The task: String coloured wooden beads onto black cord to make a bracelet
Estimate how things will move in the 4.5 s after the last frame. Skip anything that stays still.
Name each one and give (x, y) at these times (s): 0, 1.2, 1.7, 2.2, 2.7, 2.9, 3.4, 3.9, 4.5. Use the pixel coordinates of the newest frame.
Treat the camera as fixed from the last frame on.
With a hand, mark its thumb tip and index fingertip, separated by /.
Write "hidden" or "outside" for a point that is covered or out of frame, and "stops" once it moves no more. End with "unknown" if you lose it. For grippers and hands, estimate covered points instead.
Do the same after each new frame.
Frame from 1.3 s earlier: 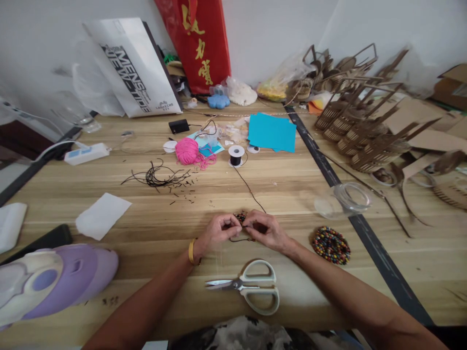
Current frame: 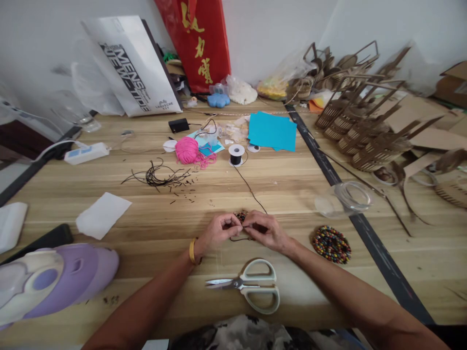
right hand: (246, 230)/(242, 229) (245, 231)/(244, 231) (245, 231)/(246, 231) (248, 231)/(245, 231) (247, 231)/(246, 232) (249, 227)/(247, 229) (256, 219)/(256, 222) (256, 223)/(253, 227) (256, 223)/(256, 227)

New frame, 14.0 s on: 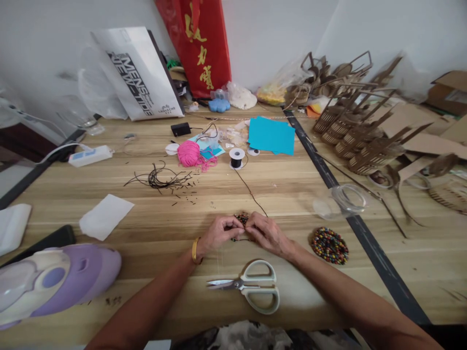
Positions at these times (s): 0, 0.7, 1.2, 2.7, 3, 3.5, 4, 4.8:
right hand: (248, 230)/(247, 234) (251, 228)/(247, 231) (251, 228)/(251, 228) (247, 233)/(247, 235) (247, 232)/(247, 235) (248, 232)/(248, 235) (255, 221)/(253, 224) (255, 219)/(253, 222)

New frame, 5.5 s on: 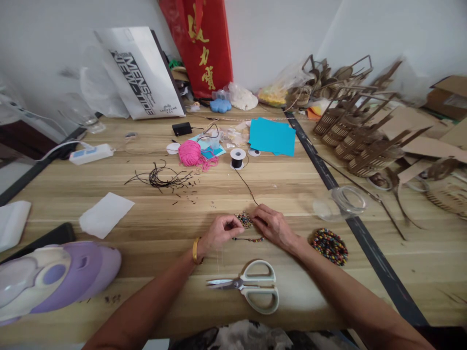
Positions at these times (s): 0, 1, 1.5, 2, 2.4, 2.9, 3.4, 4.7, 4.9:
right hand: (253, 219)/(251, 223) (254, 222)/(251, 222) (254, 222)/(251, 223) (252, 230)/(251, 229) stops

